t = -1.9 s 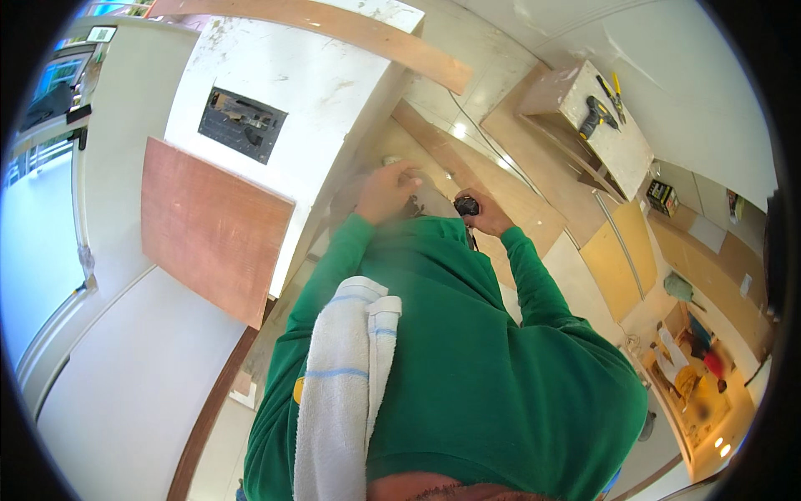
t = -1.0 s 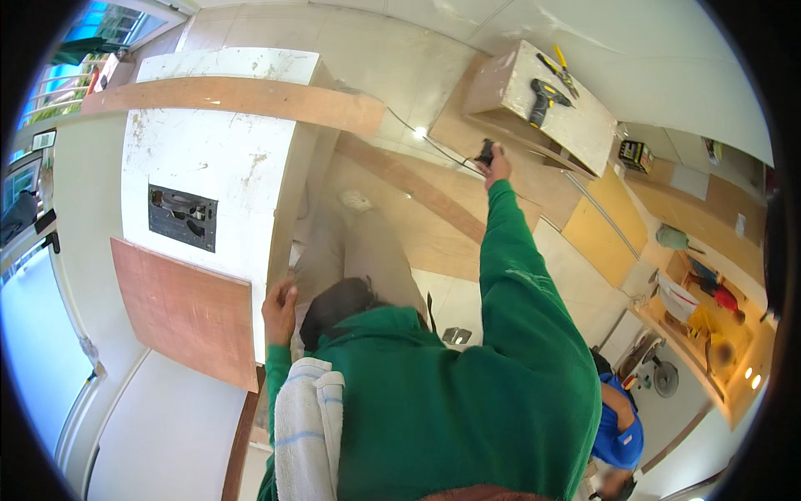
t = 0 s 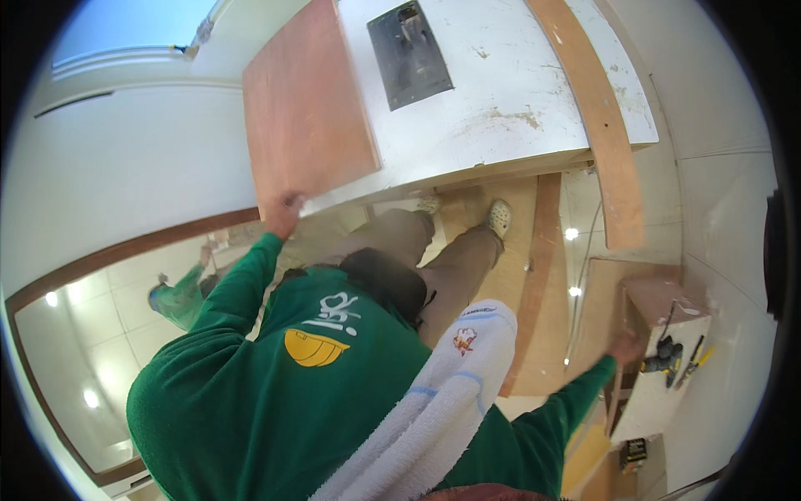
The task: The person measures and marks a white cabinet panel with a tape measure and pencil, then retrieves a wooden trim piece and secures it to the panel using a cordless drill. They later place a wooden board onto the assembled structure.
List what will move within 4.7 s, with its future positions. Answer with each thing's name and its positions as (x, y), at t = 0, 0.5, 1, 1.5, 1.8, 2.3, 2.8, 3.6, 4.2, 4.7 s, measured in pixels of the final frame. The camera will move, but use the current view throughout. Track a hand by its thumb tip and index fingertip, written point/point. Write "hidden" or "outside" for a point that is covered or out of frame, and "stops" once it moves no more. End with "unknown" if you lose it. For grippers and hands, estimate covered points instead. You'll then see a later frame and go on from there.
reddish-brown rectangular plywood board: (307, 110) (339, 122) (326, 113) (275, 140) (281, 202) (270, 278) (273, 271) (320, 279) (354, 260) (345, 260)
left hand: (300, 199)/(300, 195) (266, 187)/(267, 194) (257, 171)/(272, 170) (222, 189)/(238, 187) (224, 239)/(242, 235) (214, 295)/(223, 307) (210, 290)/(219, 303) (256, 302)/(271, 294) (296, 301)/(311, 295) (283, 295)/(299, 287)
right hand: (635, 333)/(639, 331) (405, 225)/(406, 214) (328, 177)/(351, 163) (251, 202)/(269, 189) (248, 301)/(268, 285) (239, 391)/(261, 367) (268, 389)/(286, 363) (422, 373)/(419, 366) (390, 351)/(407, 322) (369, 352)/(393, 316)

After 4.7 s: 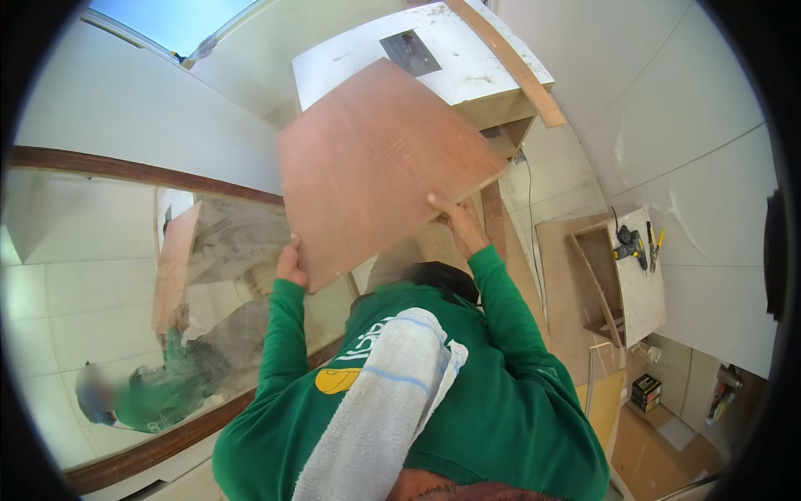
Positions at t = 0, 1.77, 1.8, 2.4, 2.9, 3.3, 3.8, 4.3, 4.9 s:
reddish-brown rectangular plywood board: (378, 167) (312, 142) (314, 142) (312, 136) (366, 170) (375, 177) (372, 164) (366, 156) (363, 150)
left hand: (295, 232)/(307, 233) (208, 202)/(215, 202) (208, 201)/(215, 201) (209, 196)/(217, 196) (281, 228)/(292, 230) (315, 234)/(325, 236) (290, 165)/(287, 174) (276, 135)/(259, 132) (259, 148)/(259, 147)
right hand: (432, 194)/(436, 183) (333, 167)/(345, 164) (332, 165)/(346, 164) (331, 158)/(352, 162) (413, 211)/(407, 216) (448, 224)/(444, 227) (463, 226)/(463, 231) (463, 210)/(464, 228) (469, 205)/(472, 215)

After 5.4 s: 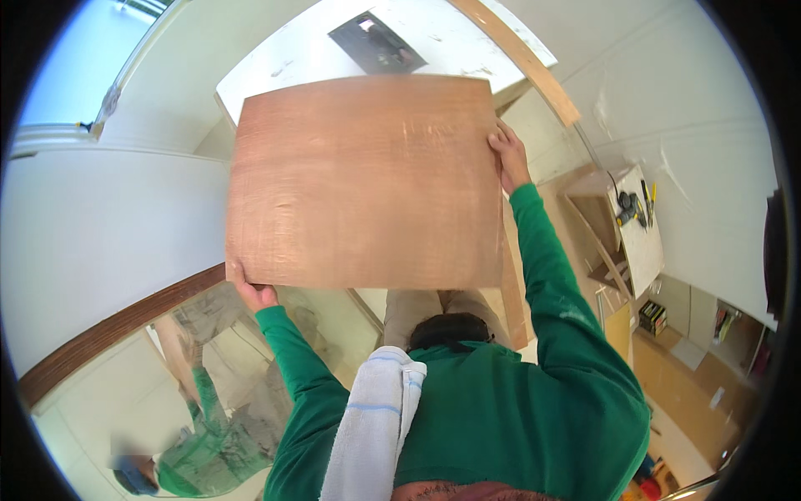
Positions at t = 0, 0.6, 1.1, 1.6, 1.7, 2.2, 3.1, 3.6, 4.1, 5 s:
reddish-brown rectangular plywood board: (367, 183) (390, 170) (376, 151) (375, 150) (379, 151) (386, 152) (396, 185) (371, 228) (352, 199) (407, 220)
left hand: (231, 264)/(237, 255) (178, 269)/(181, 262) (153, 255)/(162, 248) (166, 254)/(160, 247) (166, 256)/(161, 248) (160, 258)/(166, 250) (207, 280)/(193, 272) (285, 346)/(273, 333) (287, 331)/(263, 320) (299, 293)/(315, 281)
right hand: (495, 132)/(490, 120) (522, 190)/(507, 171) (548, 206)/(533, 171) (552, 194)/(531, 160) (554, 196)/(532, 162) (559, 193)/(536, 165) (598, 181)/(570, 153) (630, 146)/(602, 131) (642, 123)/(613, 121) (569, 214)/(569, 200)

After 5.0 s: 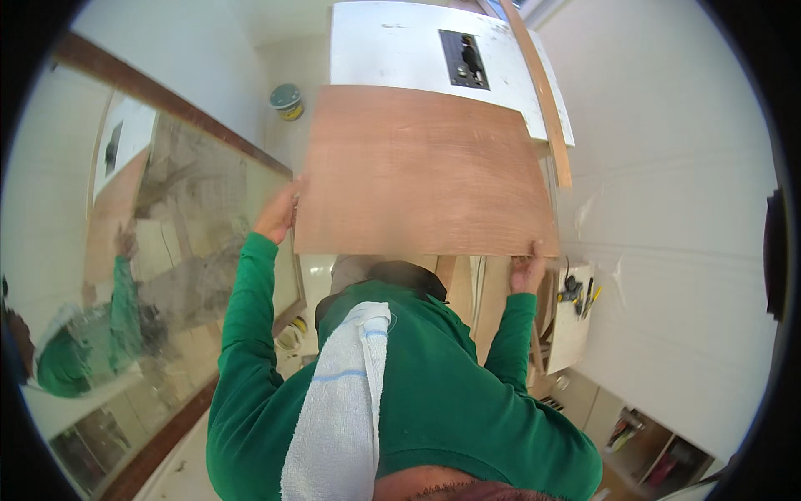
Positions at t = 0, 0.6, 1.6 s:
reddish-brown rectangular plywood board: (422, 173) (411, 144) (478, 102)
left hand: (299, 177)/(311, 183) (276, 168)/(285, 176) (363, 96)/(356, 113)
right hand: (538, 240)/(539, 236) (507, 215)/(514, 210) (554, 158)/(552, 156)

